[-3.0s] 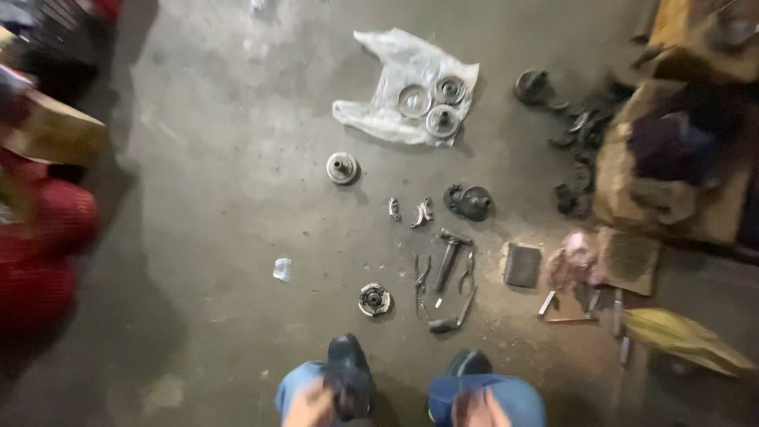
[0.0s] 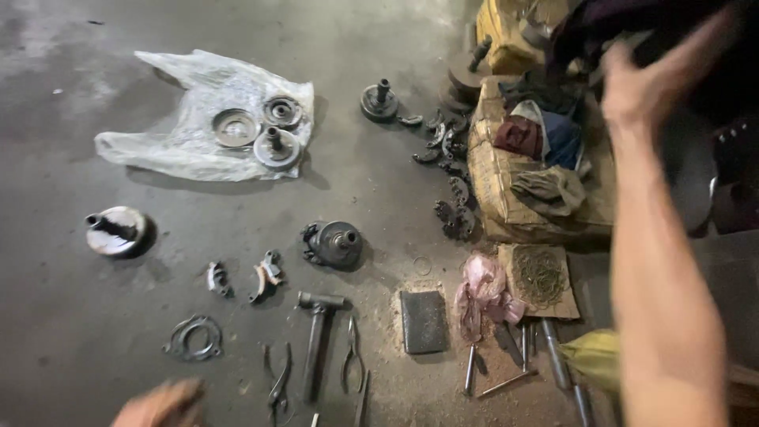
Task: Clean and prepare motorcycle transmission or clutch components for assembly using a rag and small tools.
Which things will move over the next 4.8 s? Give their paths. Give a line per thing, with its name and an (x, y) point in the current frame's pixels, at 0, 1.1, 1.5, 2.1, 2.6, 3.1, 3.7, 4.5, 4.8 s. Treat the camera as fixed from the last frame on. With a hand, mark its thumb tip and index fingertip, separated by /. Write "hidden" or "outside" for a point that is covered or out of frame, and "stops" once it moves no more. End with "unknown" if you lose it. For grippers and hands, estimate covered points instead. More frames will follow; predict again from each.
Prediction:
dark purple rag: (605, 24) (421, 197) (417, 195) (249, 297) (23, 330) (50, 313) (77, 296) (165, 282) (165, 306)
metal ring plate with three eyelets: (193, 339) (193, 339) (193, 339) (193, 339) (193, 339) (215, 326) (75, 227) (8, 344) (119, 343)
right hand: (625, 65)/(678, 28) (435, 219)/(452, 217) (447, 203)/(452, 205) (215, 258)/(209, 249) (33, 265)/(38, 267) (229, 319)/(245, 305) (135, 232)/(134, 218) (218, 256)/(198, 247) (130, 307)/(120, 295)

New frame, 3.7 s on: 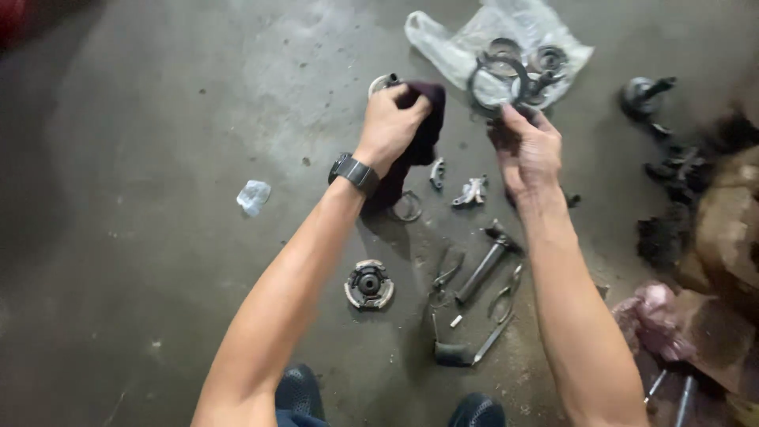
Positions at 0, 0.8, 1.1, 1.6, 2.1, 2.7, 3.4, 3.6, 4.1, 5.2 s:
dark purple rag: (417, 136) (466, 168) (444, 187) (445, 183) (447, 190) (439, 201) (439, 191) (442, 194) (443, 179) (448, 185)
metal ring plate with three eyelets: (498, 83) (450, 140) (447, 188) (447, 195) (446, 170) (437, 199) (430, 160) (446, 185) (442, 170) (434, 139)
left hand: (429, 92)/(434, 98) (429, 128)/(436, 132) (426, 172)/(427, 172) (427, 173)/(428, 170) (420, 159)/(423, 162) (419, 172)/(423, 164) (404, 149)/(410, 145) (423, 171)/(429, 162) (409, 148)/(417, 140) (403, 147)/(412, 146)
right hand: (504, 112)/(505, 101) (515, 169)/(505, 152) (459, 167)/(453, 154) (453, 164)/(456, 170) (468, 161)/(460, 156) (461, 186)/(459, 181) (466, 179)/(462, 176) (464, 166)/(460, 165) (467, 161)/(457, 152) (479, 178)/(472, 161)

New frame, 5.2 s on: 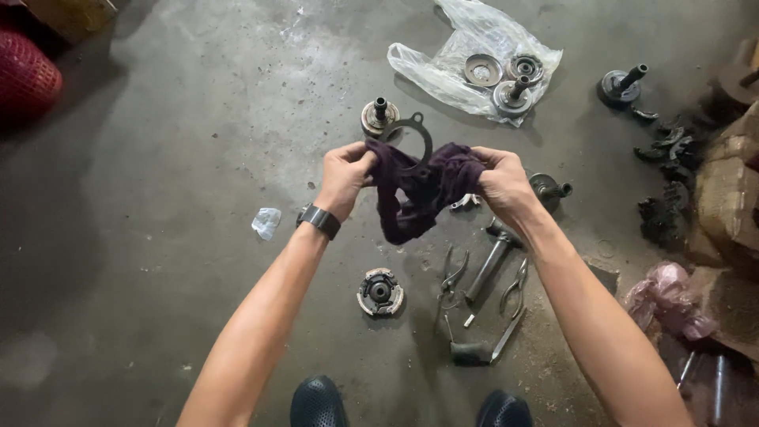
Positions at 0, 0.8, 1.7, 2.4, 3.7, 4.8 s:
dark purple rag: (425, 185) (428, 191) (422, 201) (420, 188) (432, 200) (422, 198)
metal ring plate with three eyelets: (406, 145) (428, 164) (420, 194) (398, 158) (431, 196) (422, 172)
left hand: (381, 156)/(389, 155) (399, 167)/(406, 167) (400, 185)/(407, 179) (373, 157)/(381, 155) (400, 181)/(408, 180) (399, 174)/(404, 168)
right hand: (450, 175)/(443, 162) (449, 158)/(444, 161) (436, 193)/(429, 180) (454, 166)/(449, 155) (438, 179)/(432, 180) (445, 169)/(442, 171)

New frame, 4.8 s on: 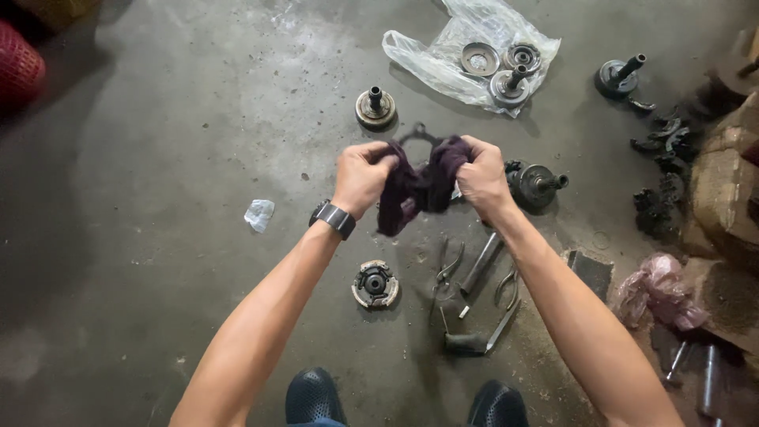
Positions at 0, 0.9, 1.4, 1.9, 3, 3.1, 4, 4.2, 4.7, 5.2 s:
dark purple rag: (419, 184) (423, 198) (434, 178) (416, 196) (405, 115) (394, 114) (342, 127) (347, 121) (379, 139) (447, 163)
metal ring plate with three eyelets: (419, 157) (422, 192) (396, 151) (423, 181) (431, 64) (419, 65) (401, 245) (402, 241) (395, 222) (395, 222)
thin dark metal ring: hidden hidden (395, 223) (395, 223) (395, 223) (395, 223) (395, 223) (410, 190) (452, 99) (486, 118)
left hand: (394, 159)/(399, 152) (399, 186)/(407, 181) (377, 160)/(387, 152) (396, 177)/(405, 170) (384, 73)/(393, 53) (382, 70)/(393, 55) (328, 114)/(327, 100) (333, 107)/(337, 98) (371, 101)/(380, 93) (438, 98)/(448, 98)
right hand: (442, 154)/(439, 156) (434, 176)/(424, 173) (468, 167)/(461, 153) (443, 171)/(431, 161) (481, 77)/(458, 75) (471, 75)/(455, 83) (401, 231)/(412, 229) (414, 236)/(424, 226) (485, 127)/(487, 125) (475, 189)/(469, 172)

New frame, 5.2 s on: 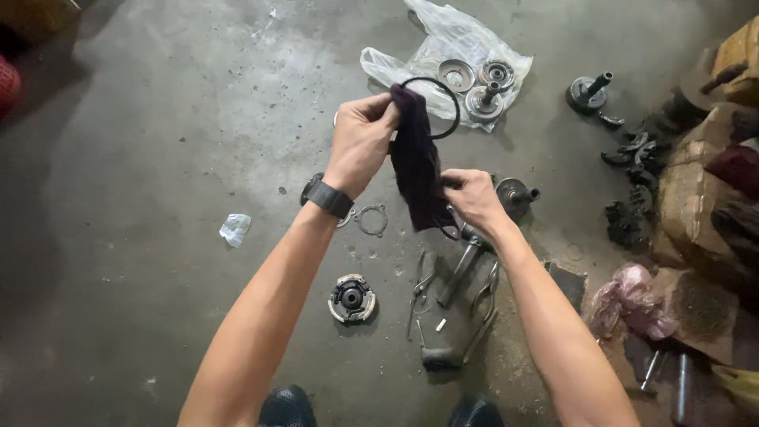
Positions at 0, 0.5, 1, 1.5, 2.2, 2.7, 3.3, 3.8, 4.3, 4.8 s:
dark purple rag: (416, 160) (426, 184) (392, 197) (404, 192) (404, 171) (395, 185) (388, 164) (368, 143) (358, 95) (340, 94)
metal ring plate with three eyelets: (372, 221) (372, 221) (372, 221) (372, 221) (372, 221) (372, 221) (372, 221) (377, 226) (382, 232) (387, 237)
thin dark metal ring: (427, 108) (408, 133) (394, 151) (404, 165) (396, 153) (400, 148) (392, 110) (452, 113) hidden hidden
left hand: (401, 98)/(411, 98) (407, 164)/(410, 161) (374, 147)/(374, 145) (390, 163)/(393, 155) (384, 145)/(386, 139) (376, 143)/(379, 138) (371, 123)/(378, 120) (342, 85)/(350, 80) (342, 81)/(348, 103) (324, 77)/(334, 79)
right hand: (447, 186)/(441, 170) (438, 162)/(428, 154) (420, 154)/(412, 162) (424, 163)/(417, 162) (424, 133)/(418, 134) (436, 132)/(422, 133) (415, 168)/(401, 156) (469, 122)/(467, 124) (376, 239)/(381, 239) (396, 236)/(409, 232)

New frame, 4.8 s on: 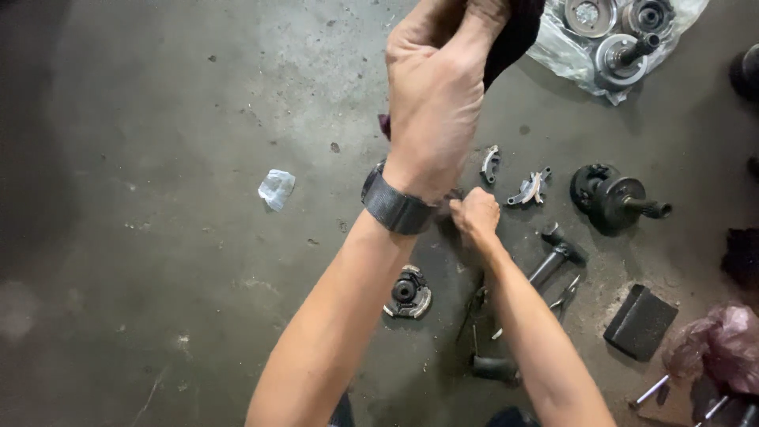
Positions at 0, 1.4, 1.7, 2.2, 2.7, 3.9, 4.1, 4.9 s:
dark purple rag: (515, 38) (560, 158) (534, 198) (548, 228) (529, 228) (516, 204) (528, 224) (532, 221)
metal ring plate with three eyelets: (448, 208) (573, 164) (562, 195) (547, 234) (554, 233) (566, 231) (556, 248) (552, 218)
left hand: outside/(513, 2) (533, 113)/(539, 102) (504, 185)/(508, 172) (520, 187)/(520, 177) (518, 187)/(518, 174) (475, 154)/(479, 161) (508, 201)/(513, 185) (512, 186)/(514, 176)
right hand: (454, 201)/(470, 198) (618, 169)/(616, 152) (568, 189)/(556, 163) (610, 200)/(601, 175) (589, 197)/(577, 188) (588, 197)/(585, 185) (567, 210)/(567, 196) (581, 198)/(567, 185)

